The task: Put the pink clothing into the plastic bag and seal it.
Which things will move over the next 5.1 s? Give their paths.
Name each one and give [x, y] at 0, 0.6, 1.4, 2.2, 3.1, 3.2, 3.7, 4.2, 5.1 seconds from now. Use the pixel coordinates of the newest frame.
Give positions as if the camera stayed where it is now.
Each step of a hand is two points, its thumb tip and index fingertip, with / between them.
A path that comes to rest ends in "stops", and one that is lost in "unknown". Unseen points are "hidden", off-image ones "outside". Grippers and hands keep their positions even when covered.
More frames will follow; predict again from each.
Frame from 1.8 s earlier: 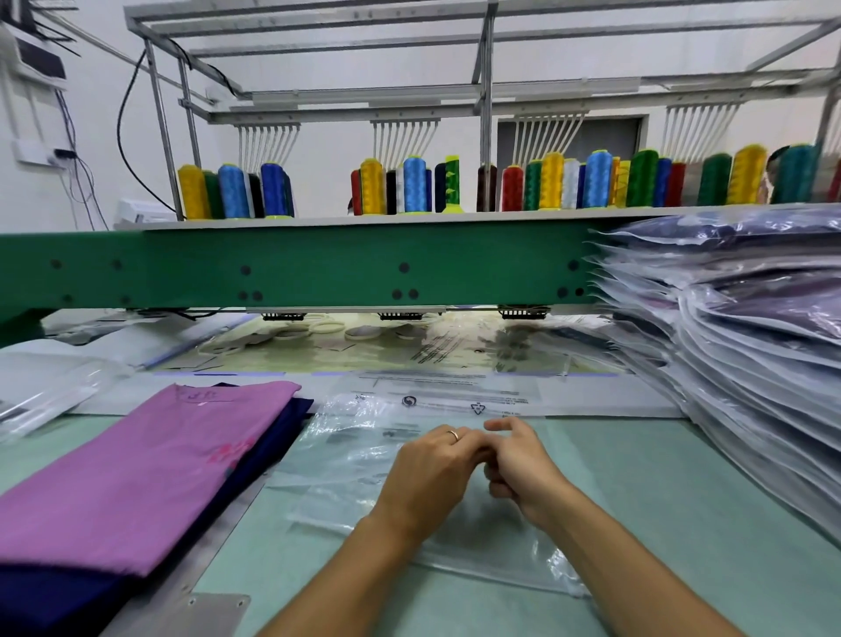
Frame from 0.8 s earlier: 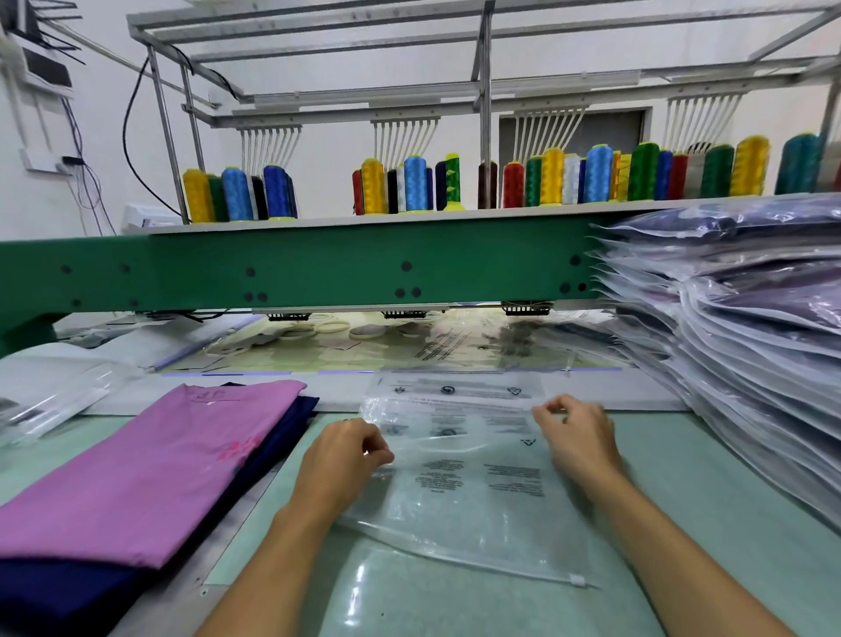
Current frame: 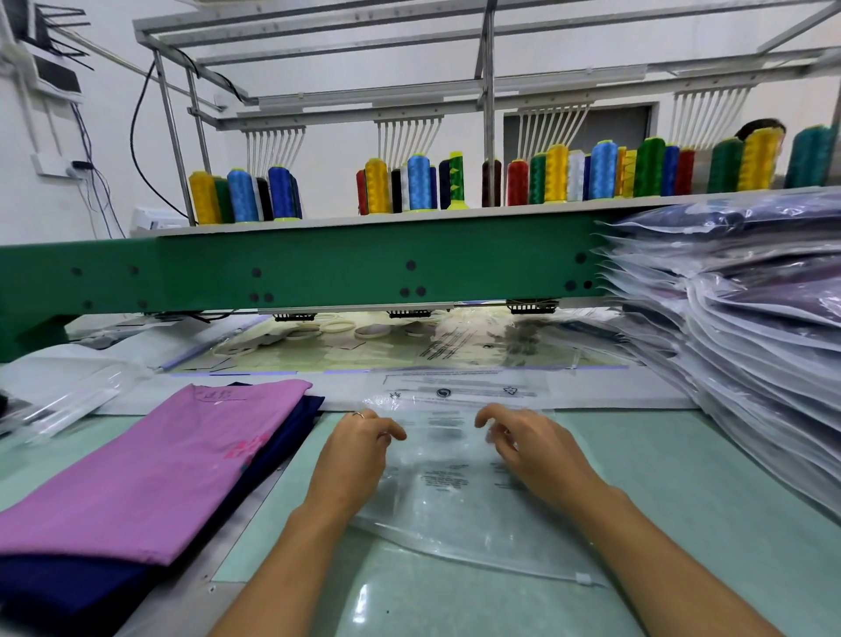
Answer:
pink folded shirt: [160, 464] [160, 464] [136, 461] [120, 476] [181, 467] [200, 464] [234, 417] [479, 401] [574, 427]
clear plastic zip bag: [453, 436] [453, 431] [434, 416] stops
left hand: [385, 435]/[406, 436] [376, 436]/[386, 425] [229, 487]/[218, 451] [212, 434]/[195, 460] [226, 442]/[251, 438] [206, 438]/[228, 437] [249, 357]/[271, 340] [415, 456]/[411, 432] [433, 408]/[455, 412]
right hand: [496, 429]/[479, 424] [552, 434]/[510, 405] [320, 442]/[313, 442] [239, 431]/[262, 401] [221, 407]/[218, 422] [238, 439]/[235, 429] [248, 370]/[237, 357] [487, 377]/[464, 356] [547, 396]/[505, 382]

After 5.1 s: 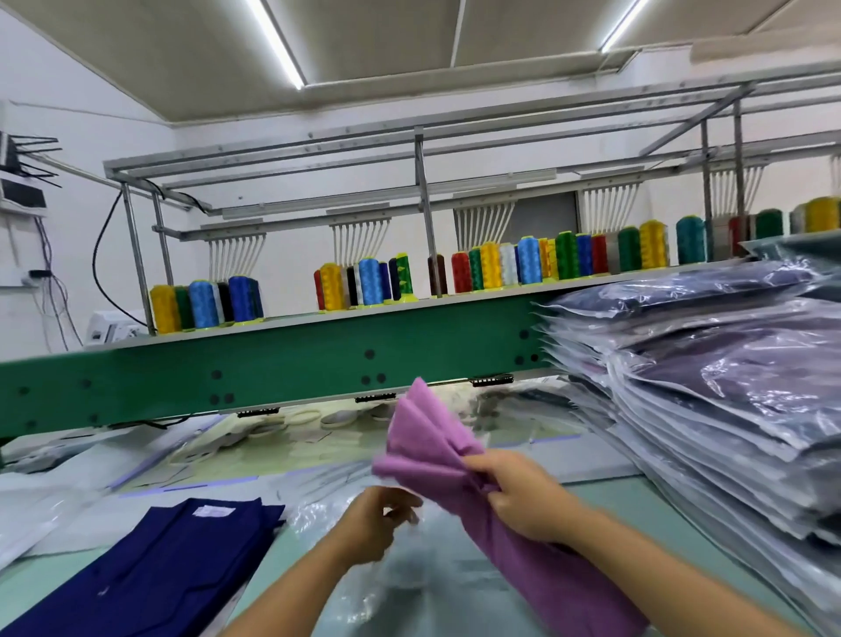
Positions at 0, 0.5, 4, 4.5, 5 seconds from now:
pink folded shirt: [506, 525] [502, 551] hidden hidden [406, 525]
clear plastic zip bag: [388, 519] [409, 493] [399, 495] [404, 487] [405, 514]
left hand: [392, 508]/[414, 508] [418, 451]/[419, 429] [458, 480]/[481, 465] [458, 480]/[482, 467] [459, 536]/[457, 498]
right hand: [492, 488]/[454, 477] [496, 520]/[460, 502] unknown

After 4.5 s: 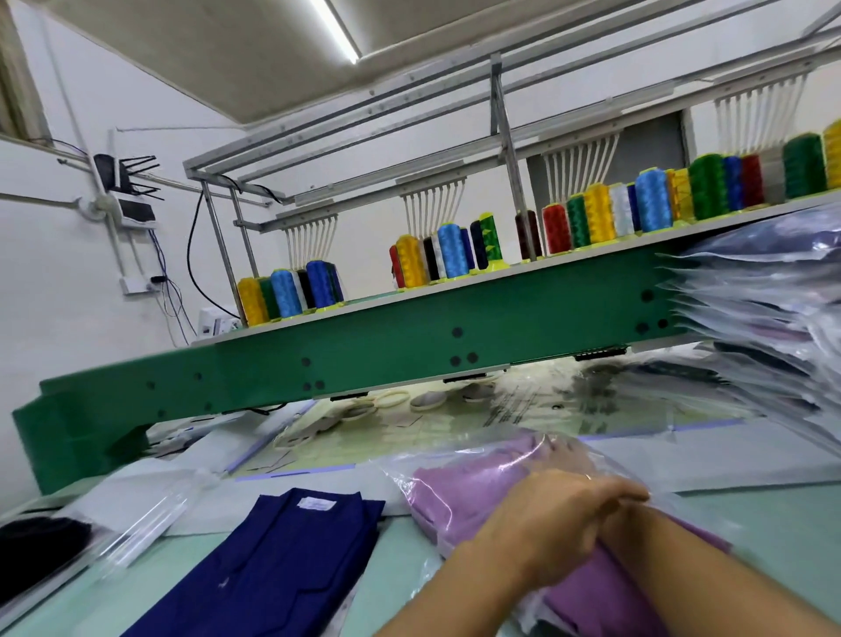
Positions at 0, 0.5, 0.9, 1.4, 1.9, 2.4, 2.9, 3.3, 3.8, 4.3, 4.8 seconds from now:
pink folded shirt: hidden [530, 542] [556, 556] [549, 571] [575, 608] [556, 564] [566, 562] [567, 584] [568, 593] [566, 582] [558, 590]
clear plastic zip bag: [532, 506] [533, 534] [556, 556] [549, 571] [574, 603] [555, 557] [565, 556] [567, 581] [568, 593] [566, 582] [565, 590]
left hand: [604, 498]/[637, 481] [617, 576]/[605, 521] outside [450, 636]/outside [463, 625]/outside [503, 470]/[490, 443] [500, 476]/[459, 464] [505, 510]/[468, 478] outside outside outside

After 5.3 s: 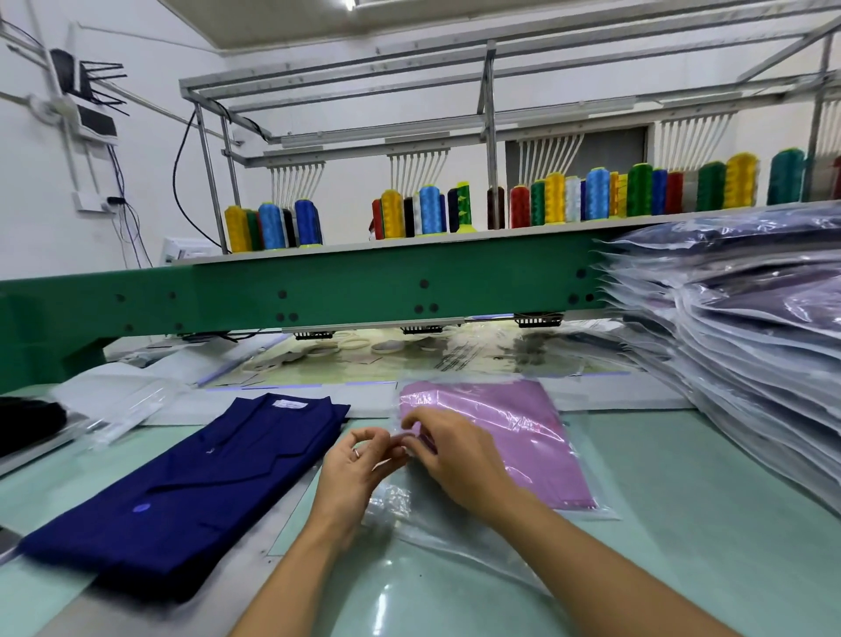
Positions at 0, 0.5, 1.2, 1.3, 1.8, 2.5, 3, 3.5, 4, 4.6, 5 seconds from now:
pink folded shirt: [494, 441] [492, 440] [492, 443] [492, 444] [491, 445] [468, 431] [476, 429] [462, 419] [453, 381] [507, 313] [561, 273]
clear plastic zip bag: [494, 441] [492, 440] [492, 443] [492, 444] [491, 445] [460, 431] [468, 429] [459, 418] [450, 381] [505, 315] [557, 276]
left hand: [385, 431]/[390, 438] [376, 427]/[379, 435] [379, 427]/[379, 430] [379, 428]/[381, 431] [357, 421]/[365, 429] [324, 432]/[337, 436] [341, 425]/[338, 431] [447, 388]/[449, 410] [424, 371]/[419, 362] [468, 294]/[476, 287] [473, 271]/[476, 269]
right hand: [402, 437]/[406, 426] [405, 442]/[394, 435] [407, 448]/[400, 438] [389, 433]/[389, 432] [396, 440]/[401, 439] [519, 479]/[528, 469] [570, 468]/[586, 460] [497, 417]/[513, 418] [520, 365]/[519, 370] [543, 355]/[537, 370] [639, 270]/[640, 266]

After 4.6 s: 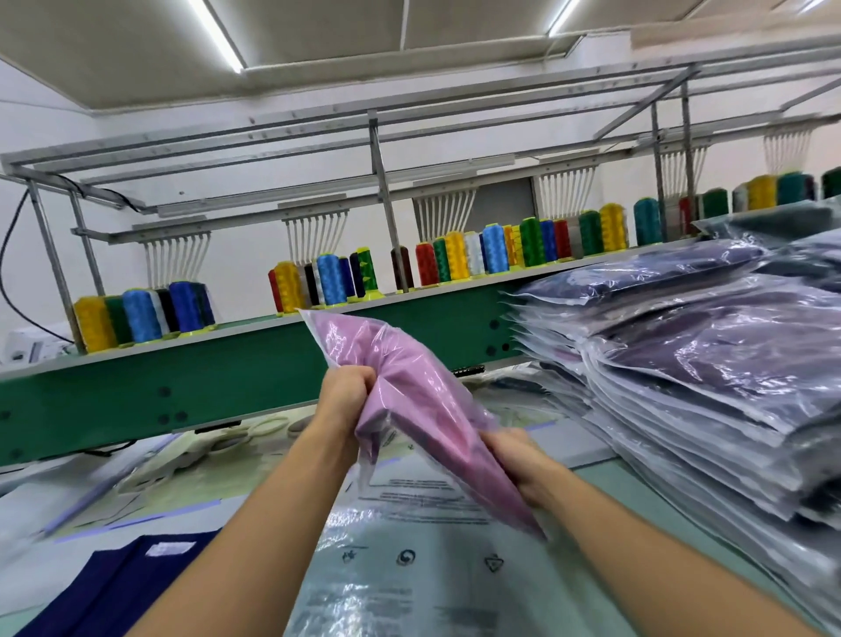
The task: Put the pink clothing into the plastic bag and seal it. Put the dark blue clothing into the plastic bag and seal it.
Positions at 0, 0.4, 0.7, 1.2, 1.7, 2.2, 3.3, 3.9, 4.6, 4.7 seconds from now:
pink folded shirt: [420, 401] [470, 366] [622, 318] [775, 336] [806, 340] [788, 341] [634, 372] stops
clear plastic zip bag: [418, 403] [466, 369] [619, 321] [772, 336] [806, 340] [788, 341] [632, 372] stops
clear plastic zip bag: [407, 571] [407, 571] [407, 571] [407, 571] [407, 571] [407, 571] [407, 571] [388, 566] [359, 556] [356, 558]
left hand: [370, 392]/[378, 385] [371, 368]/[372, 370] [515, 321]/[518, 319] [636, 358]/[590, 305] [785, 316]/[700, 313] [780, 330]/[692, 318] [401, 566]/[384, 536] [399, 568]/[379, 560] [414, 540]/[407, 540] [436, 550]/[427, 544]
right hand: [467, 439]/[463, 455] [544, 343]/[543, 341] [699, 281]/[694, 283] [833, 278]/outside [758, 296]/[743, 293] [752, 324]/[751, 308] [396, 499]/[396, 490] [442, 562]/[442, 557] [431, 553]/[436, 552] [432, 551]/[446, 545]

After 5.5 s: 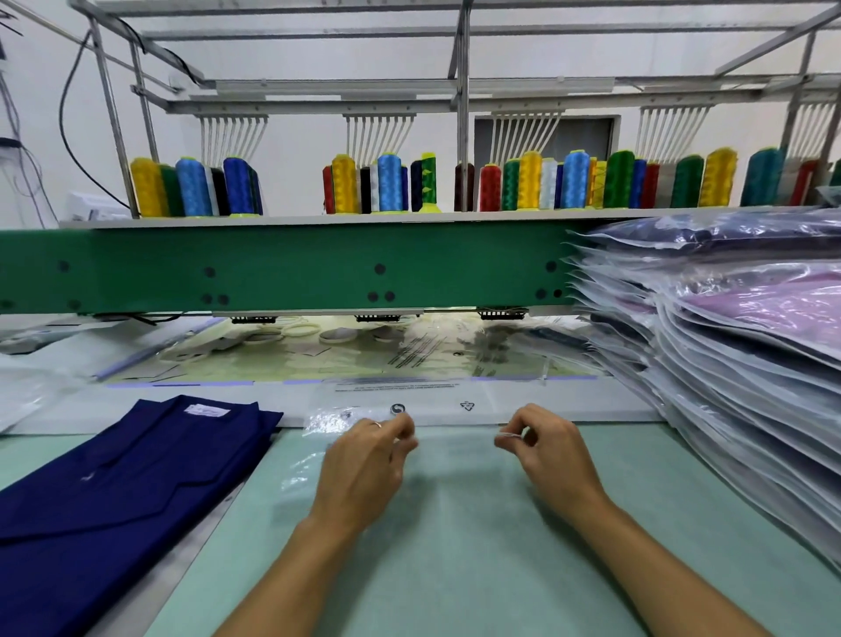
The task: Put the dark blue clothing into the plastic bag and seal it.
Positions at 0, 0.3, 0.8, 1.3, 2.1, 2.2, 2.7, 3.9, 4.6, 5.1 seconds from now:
clear plastic zip bag: [407, 431] [431, 415] [424, 413] [419, 433] [446, 412] [444, 426] [437, 443] [404, 448] [404, 448] [356, 455]
dark blue folded shirt: [116, 496] [116, 496] [116, 496] [116, 496] [116, 496] [116, 496] [116, 496] [16, 546] [94, 488] [435, 414]
left hand: [410, 435]/[401, 434] [336, 420]/[329, 426] [363, 443]/[359, 435] [378, 443]/[363, 463] [339, 424]/[371, 405] [337, 456]/[384, 404] [364, 480]/[384, 461] [27, 521]/outside [185, 439]/[207, 414] [356, 412]/[367, 410]
right hand: [499, 438]/[515, 444] [534, 432]/[550, 438] [524, 437]/[538, 445] [484, 449]/[496, 459] [547, 432]/[522, 387] [536, 430]/[521, 388] [529, 461]/[496, 434] [141, 494]/[205, 468] [168, 370]/[153, 419] [420, 378]/[428, 374]

